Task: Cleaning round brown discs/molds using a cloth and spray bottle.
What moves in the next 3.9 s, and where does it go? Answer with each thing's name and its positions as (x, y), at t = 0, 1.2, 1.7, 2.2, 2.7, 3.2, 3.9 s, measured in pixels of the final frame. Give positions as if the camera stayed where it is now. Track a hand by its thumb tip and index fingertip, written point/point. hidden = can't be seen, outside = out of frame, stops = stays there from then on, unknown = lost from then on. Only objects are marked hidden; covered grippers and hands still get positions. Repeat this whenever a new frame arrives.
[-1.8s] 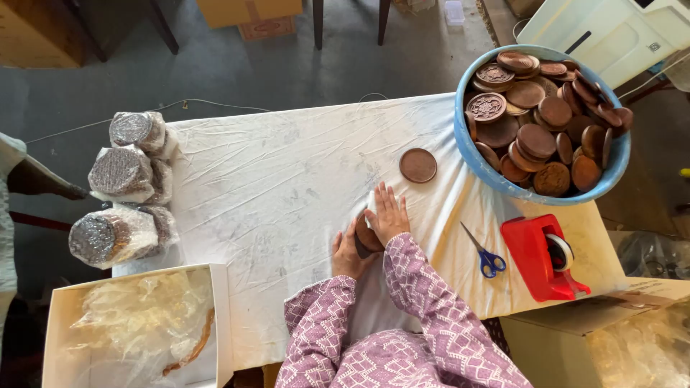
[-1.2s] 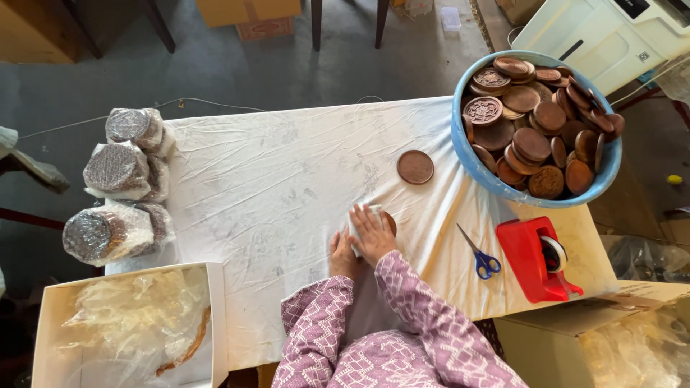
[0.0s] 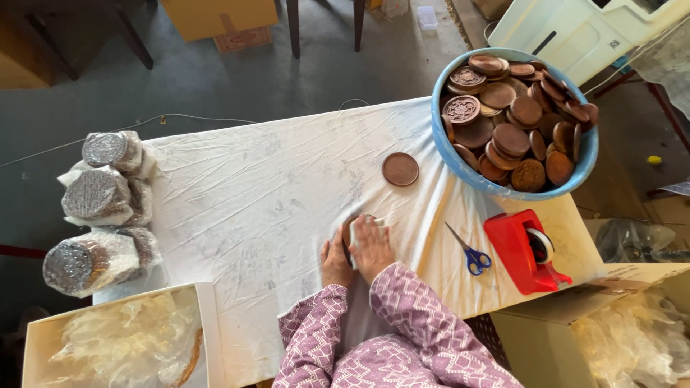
round wooden coaster holder: (354, 237) (353, 237) (354, 238) (364, 231) (360, 235) (348, 237) (341, 251)
small white cloth: (364, 226) (368, 225) (362, 218) (349, 220) (380, 242) (405, 232) (401, 234)
left hand: (352, 252)/(338, 226) (364, 259)/(337, 227) (367, 259)/(336, 226) (359, 253)/(340, 232) (368, 258)/(337, 226) (363, 253)/(344, 214) (354, 273)/(317, 237)
right hand: (351, 246)/(358, 220) (359, 239)/(367, 212) (354, 222)/(361, 198) (338, 238)/(342, 211) (379, 233)/(385, 219) (415, 221)/(408, 218) (415, 215)/(400, 216)

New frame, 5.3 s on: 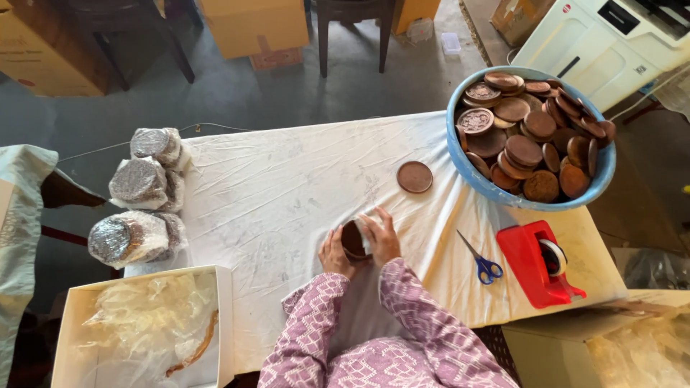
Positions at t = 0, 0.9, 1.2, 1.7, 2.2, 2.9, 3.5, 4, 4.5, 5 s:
small white cloth: (367, 230) (352, 234) (355, 227) (359, 250) (354, 233) (346, 236) (364, 239) (361, 232) (355, 243) (353, 237)
right hand: (365, 227)/(364, 213) (360, 237)/(355, 235) (356, 233)/(350, 228) (366, 242)/(367, 245) (356, 237)/(353, 230) (357, 237)/(349, 231) (362, 241)/(366, 240) (368, 231)/(361, 222) (361, 240)/(353, 243) (356, 239)/(352, 236)

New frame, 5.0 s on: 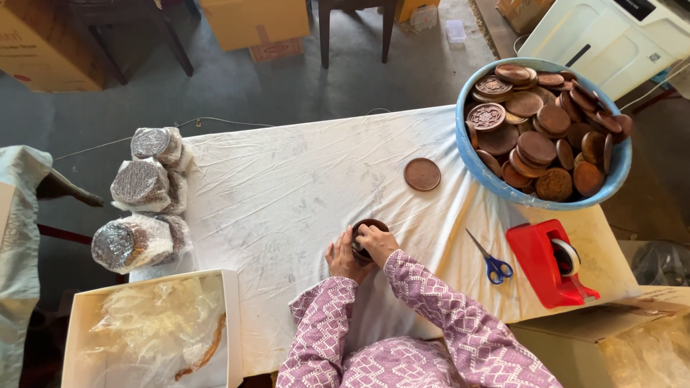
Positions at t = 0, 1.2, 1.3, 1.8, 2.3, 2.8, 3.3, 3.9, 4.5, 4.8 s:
small white cloth: (359, 239) (370, 233) (370, 230) (361, 253) (361, 245) (363, 237) (366, 230) (359, 251) (356, 237) (378, 241)
right hand: (363, 241)/(358, 238) (374, 240)/(370, 226) (376, 236)/(372, 228) (369, 246)/(361, 250) (365, 250)/(358, 244) (372, 236)/(373, 234) (368, 231)/(362, 222) (365, 245)/(356, 241) (367, 240)/(363, 237) (367, 243)/(362, 236)

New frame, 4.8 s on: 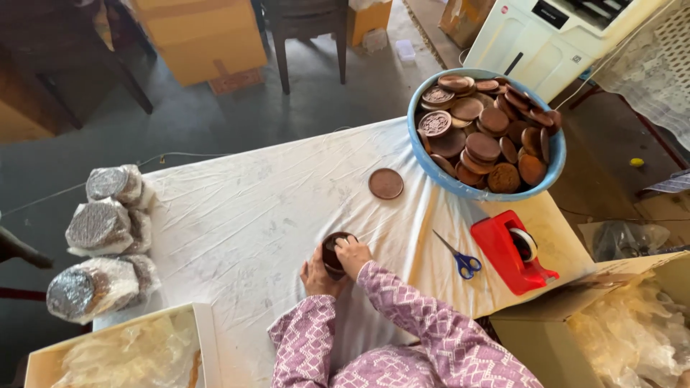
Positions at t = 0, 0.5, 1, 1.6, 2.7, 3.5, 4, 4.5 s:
round wooden coaster holder: (337, 252) (341, 252) (344, 252) (328, 240) (325, 232) stops
small white cloth: (350, 252) (387, 255) (425, 258) (440, 273) (393, 283) (339, 274) (366, 267) (384, 273)
carved wooden coaster: (503, 178) (503, 178) (503, 178) (503, 178) (503, 178) (503, 178) (523, 153) (400, 220)
left hand: (352, 274)/(317, 243) (353, 275)/(321, 243) (355, 274)/(320, 242) (342, 255)/(302, 232) (344, 309)/(346, 295) (350, 265)/(338, 275) (376, 258)/(365, 266) (392, 267)/(387, 261)
right hand: (339, 255)/(334, 248) (339, 259)/(342, 259) (428, 281)/(413, 261) (438, 293)/(430, 277) (394, 297)/(397, 279) (491, 184)/(490, 176) (500, 174)/(507, 165) (407, 229)/(406, 217)

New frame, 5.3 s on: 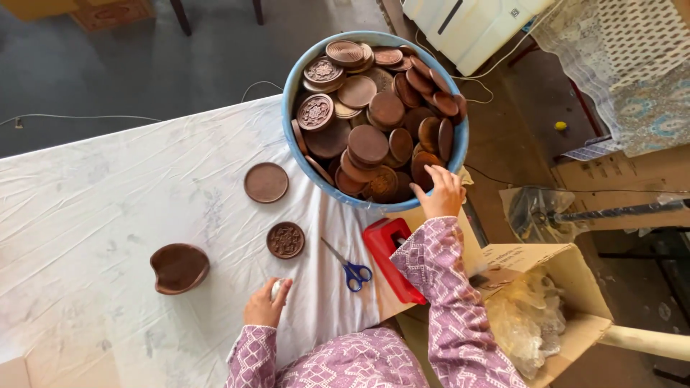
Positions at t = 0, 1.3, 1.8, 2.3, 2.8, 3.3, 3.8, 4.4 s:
small white cloth: (276, 289) (279, 291) (274, 293) (272, 298) (270, 276) (279, 262) (274, 294) (280, 295)
reddish-brown wooden coaster: (427, 170) (289, 233) (289, 233) hidden hidden hidden hidden hidden
floral carved wooden coaster: hidden hidden (407, 173) (288, 236) stops
left hand: (288, 281)/(282, 282) (292, 283)/(289, 285) (286, 285)/(284, 288) (283, 288)/(281, 291) (277, 267)/(270, 257) (290, 261)/(279, 255) (292, 288)/(285, 286) (295, 288)/(292, 285)
right hand: (414, 185)/(427, 168) (410, 181)/(413, 173) (418, 180)/(425, 170) (300, 229)/(303, 219) (295, 266)/(280, 221) (303, 255)/(281, 221) (338, 232)/(340, 219) (383, 204)/(382, 199)

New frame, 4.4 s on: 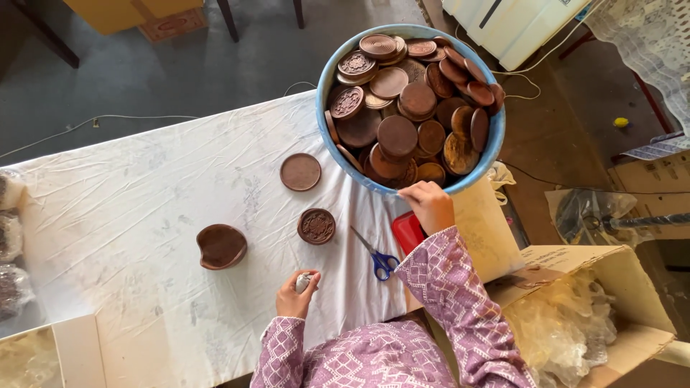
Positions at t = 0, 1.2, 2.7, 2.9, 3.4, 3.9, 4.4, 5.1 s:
small white cloth: (303, 281) (299, 282) (302, 268) (303, 267) (311, 268) (312, 258) (296, 274) (202, 325)
left hand: (317, 275)/(314, 273) (313, 275)/(311, 275) (316, 262)/(314, 261) (318, 262)/(316, 260) (325, 264)/(323, 262) (327, 251)/(327, 248) (309, 260)/(305, 256) (216, 312)/(211, 304)
right hand: (405, 195)/(403, 190) (394, 171)/(398, 168) (382, 177)/(386, 172) (375, 178)/(377, 174) (367, 182)/(368, 177) (363, 218)/(357, 211) (322, 257)/(319, 248) (247, 294)/(242, 287)

